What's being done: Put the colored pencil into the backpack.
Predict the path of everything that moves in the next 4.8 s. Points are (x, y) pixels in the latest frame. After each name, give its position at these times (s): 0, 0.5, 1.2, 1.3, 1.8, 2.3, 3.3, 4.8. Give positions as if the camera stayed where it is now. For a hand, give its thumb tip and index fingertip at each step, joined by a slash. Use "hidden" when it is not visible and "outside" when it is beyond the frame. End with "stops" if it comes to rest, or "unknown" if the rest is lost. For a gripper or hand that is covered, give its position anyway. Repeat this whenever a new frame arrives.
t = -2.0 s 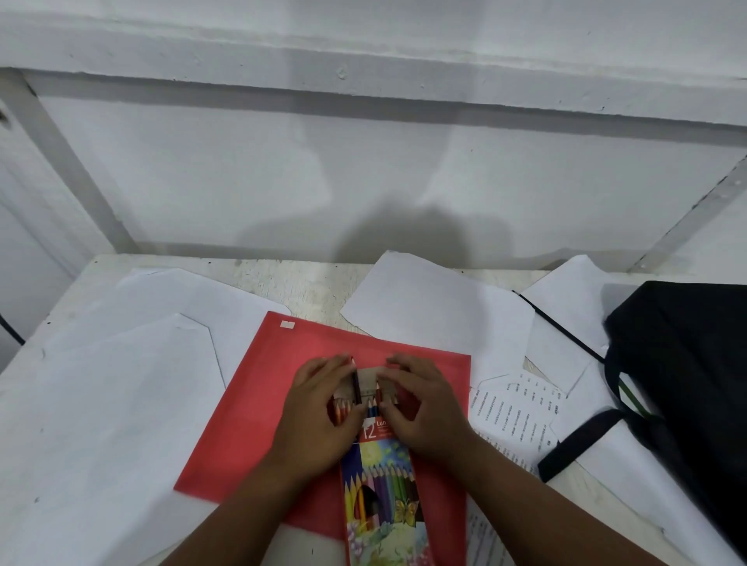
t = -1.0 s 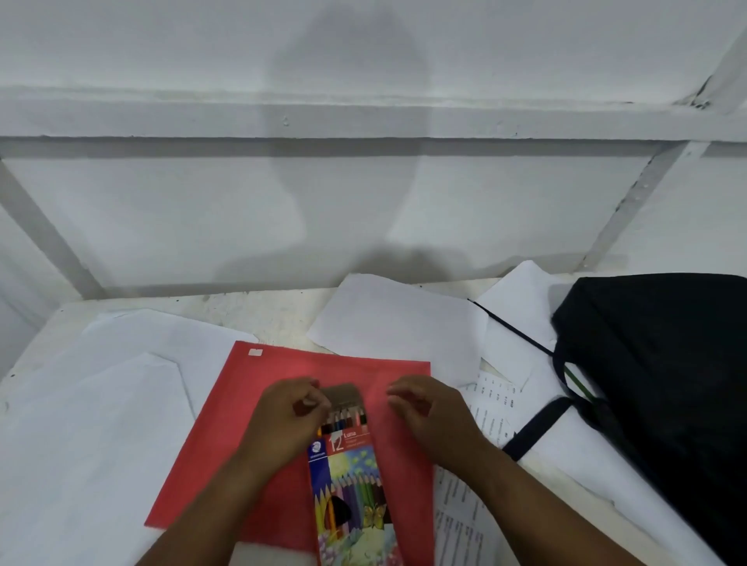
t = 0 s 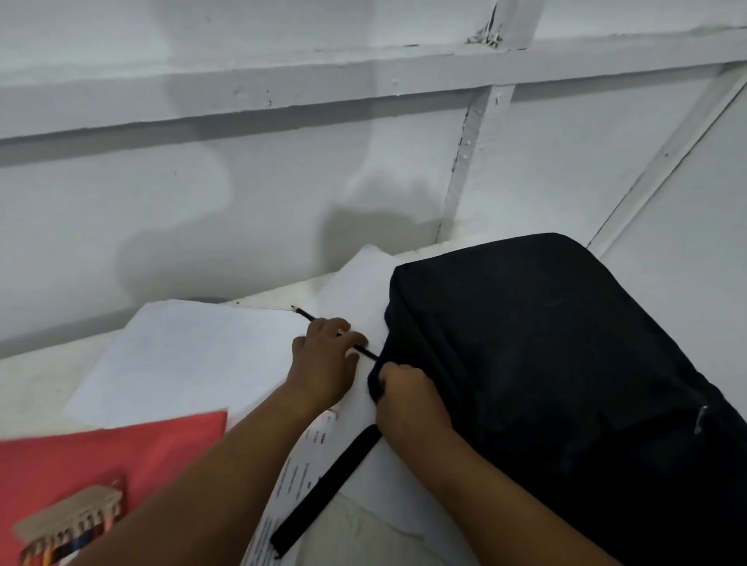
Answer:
black pencil: (336, 334) (303, 317) (80, 430) (26, 469) outside outside (49, 506) (69, 509)
green pencil: (366, 395) (359, 390) (253, 392) (192, 409) outside (44, 478) (79, 500) (87, 526)
left hand: (355, 350)/(365, 338) (303, 322)/(323, 317) (68, 461)/(95, 446) (8, 503)/(45, 477) outside outside (32, 539)/(33, 512) (45, 526)/(70, 483)
right hand: (390, 391)/(382, 393) (367, 382)/(365, 375) (264, 388)/(260, 390) (216, 399)/(205, 404) (33, 471)/(10, 444) (74, 438)/(68, 394) (84, 519)/(108, 445) (113, 500)/(107, 495)

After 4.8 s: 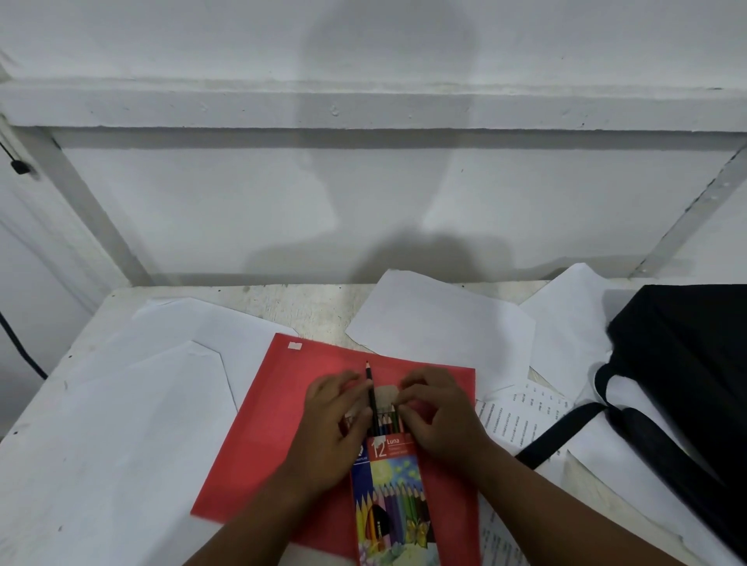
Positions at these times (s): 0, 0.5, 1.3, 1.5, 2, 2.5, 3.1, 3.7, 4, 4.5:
black pencil: (372, 403) (374, 418) hidden hidden hidden hidden hidden hidden hidden hidden
left hand: (371, 407)/(374, 384) (373, 421)/(373, 415) (373, 421)/(375, 398) (378, 419)/(372, 397) (378, 420)/(368, 408) (361, 422)/(361, 398) (362, 417)/(353, 398) (357, 413)/(353, 402) (359, 422)/(363, 405) (350, 412)/(353, 380)
right hand: (401, 407)/(397, 402) (396, 416)/(395, 396) (390, 409)/(395, 383) (390, 410)/(395, 385) (391, 409)/(395, 388) (390, 407)/(375, 395) (379, 417)/(366, 396) (375, 418)/(370, 414) (386, 414)/(372, 397) (398, 416)/(397, 373)

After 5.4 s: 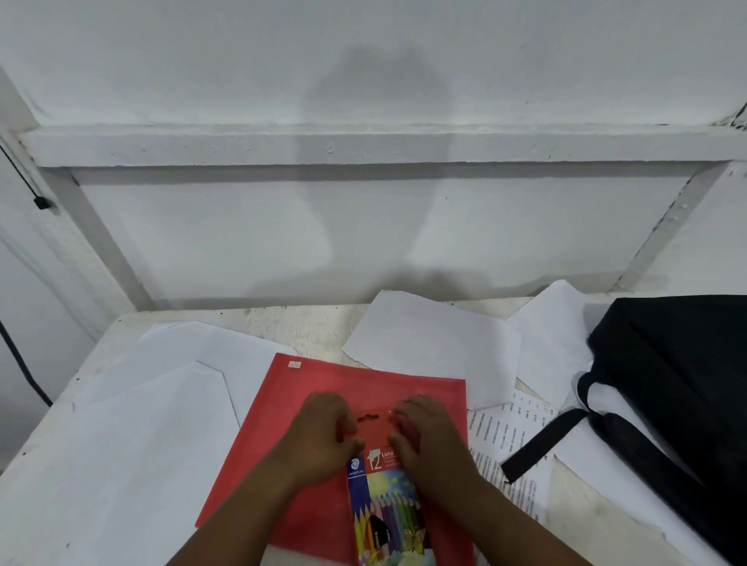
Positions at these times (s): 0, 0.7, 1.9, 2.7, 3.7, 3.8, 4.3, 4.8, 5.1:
colored pencil box: (386, 504) (363, 444) (409, 418) (693, 463) outside outside outside outside outside
black backpack: (682, 399) (682, 399) (682, 399) (682, 399) (663, 401) (668, 408) (670, 421) (677, 422) (677, 431)
left hand: (367, 441)/(351, 435) (310, 398)/(315, 375) (331, 390)/(353, 395) (684, 489)/(617, 386) outside outside outside outside outside
right hand: (390, 433)/(389, 408) (389, 438)/(392, 425) (464, 418)/(484, 370) (715, 517)/(722, 471) outside outside outside outside outside

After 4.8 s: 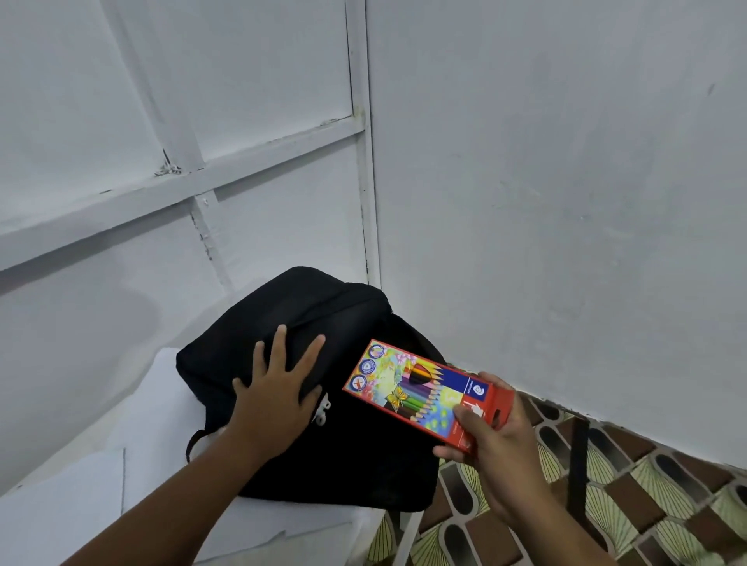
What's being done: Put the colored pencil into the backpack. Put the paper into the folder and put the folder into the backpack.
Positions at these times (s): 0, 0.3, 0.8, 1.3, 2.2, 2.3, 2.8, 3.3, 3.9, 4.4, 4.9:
colored pencil box: (427, 394) (412, 385) (374, 337) (330, 330) (339, 348) hidden hidden hidden hidden hidden hidden
black backpack: (315, 385) (319, 389) (338, 382) (336, 380) (331, 388) (339, 389) (329, 369) stops
blank white paper sheet: (58, 508) (58, 508) (58, 508) (58, 508) (58, 508) (58, 508) (58, 508) (58, 508) (58, 508) (60, 560) outside
left hand: (326, 387)/(319, 332) (318, 379)/(315, 322) (278, 311)/(287, 275) (276, 302)/(291, 264) (316, 358)/(313, 311) (332, 375)/(326, 326) (219, 549)/(238, 517) outside outside outside outside
right hand: (457, 409)/(474, 376) (438, 398)/(455, 368) (385, 345)/(399, 320) (329, 349)/(333, 319) (374, 320)/(373, 313) (381, 301)/(381, 297) (277, 426)/(268, 412) outside outside outside outside

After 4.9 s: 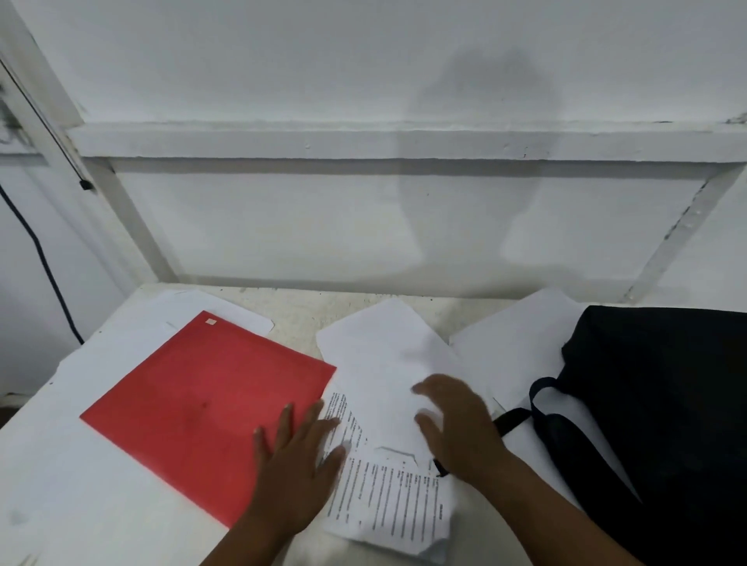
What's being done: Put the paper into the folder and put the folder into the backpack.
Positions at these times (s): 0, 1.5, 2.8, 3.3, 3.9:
printed paper sheet: (388, 473) (384, 458) (391, 329) (391, 345) (381, 408)
blank white paper sheet: (397, 379) (389, 439) (395, 326) (394, 342) (382, 405)
left hand: (344, 443)/(338, 414) (356, 435)/(338, 388) (329, 368)/(327, 361) (332, 399)/(327, 406) (330, 429)/(336, 385)
right hand: (415, 410)/(412, 383) (422, 448)/(457, 418) (436, 385)/(442, 370) (433, 406)/(454, 379) (437, 440)/(437, 442)

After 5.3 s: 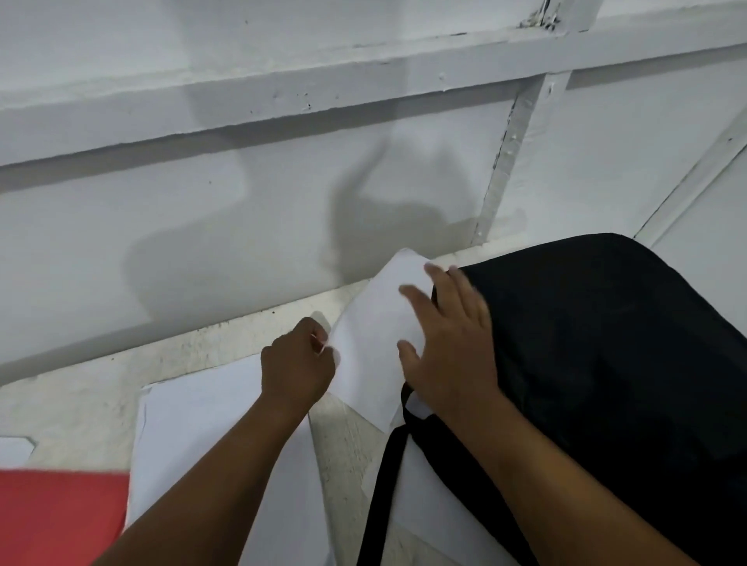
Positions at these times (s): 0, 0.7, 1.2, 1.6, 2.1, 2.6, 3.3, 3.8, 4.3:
black backpack: (595, 391) (608, 395) (555, 384) (555, 384) (555, 384) (555, 384) (555, 384) (660, 425) (687, 392)
white paper sheet with small dots: (379, 333) (358, 305) (215, 419) (193, 553) (194, 547) (204, 546) (209, 528) stops
left hand: (330, 346)/(323, 342) (284, 315)/(288, 325) (161, 468)/(157, 454) outside outside outside (340, 490)/(336, 455) (407, 453)/(383, 430) (408, 449)/(391, 427)
right hand: (402, 341)/(408, 284) (456, 318)/(447, 271) (309, 416)/(324, 379) (302, 504)/(303, 449) (315, 518)/(310, 493) (309, 511)/(311, 493) (474, 423)/(542, 339) (557, 372)/(555, 335) (663, 312)/(638, 290)

